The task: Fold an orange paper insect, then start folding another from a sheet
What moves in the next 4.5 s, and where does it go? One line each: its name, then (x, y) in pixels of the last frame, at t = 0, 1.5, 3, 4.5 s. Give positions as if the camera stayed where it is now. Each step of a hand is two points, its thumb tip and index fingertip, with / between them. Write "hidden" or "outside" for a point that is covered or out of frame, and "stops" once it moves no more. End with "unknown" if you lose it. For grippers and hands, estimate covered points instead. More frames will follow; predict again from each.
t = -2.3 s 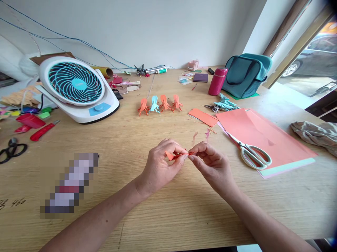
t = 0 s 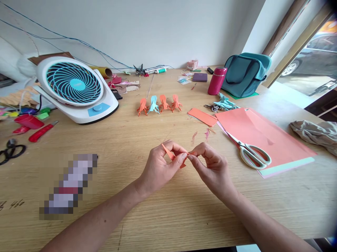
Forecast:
orange paper insect: (174, 155) (182, 153) (189, 153) (191, 157)
left hand: (186, 153)/(186, 158) (183, 151)/(185, 154) (190, 155)/(188, 149) (190, 155)/(183, 159)
right hand: (189, 156)/(191, 161) (186, 157)/(188, 154) (187, 155)/(188, 156) (186, 158)/(182, 158)

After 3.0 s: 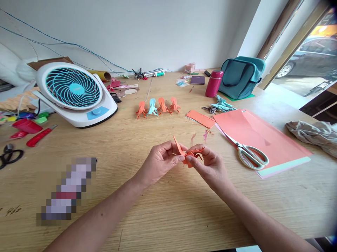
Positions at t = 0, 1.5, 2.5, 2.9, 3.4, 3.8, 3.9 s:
left hand: (188, 157)/(187, 151) (188, 157)/(182, 161) (180, 155)/(181, 161) (180, 153)/(181, 158) (180, 154)/(181, 158) (179, 151)/(182, 153) (179, 151)/(182, 153)

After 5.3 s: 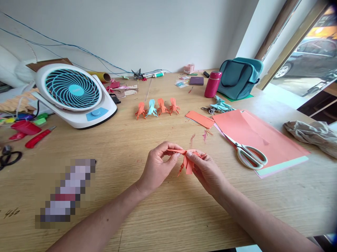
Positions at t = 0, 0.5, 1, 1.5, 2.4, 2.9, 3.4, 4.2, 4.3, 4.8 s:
left hand: (178, 153)/(182, 153) (177, 155)/(181, 158) stops

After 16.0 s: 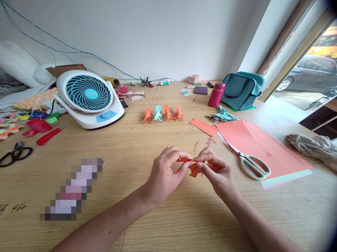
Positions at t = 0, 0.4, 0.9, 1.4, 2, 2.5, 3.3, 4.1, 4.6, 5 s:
orange paper insect: (195, 167) (193, 167) (194, 167) (193, 167) (194, 168) (194, 167) (194, 167) (193, 168) (192, 170) (189, 171)
left hand: (187, 161)/(191, 162) (187, 162)/(193, 161) (189, 163)/(191, 166) (188, 163)/(191, 166) (190, 164)/(193, 168) (187, 162)/(191, 163) (190, 161)/(190, 164) (192, 161)/(190, 165) (192, 162)/(188, 172) (191, 163)/(185, 171)

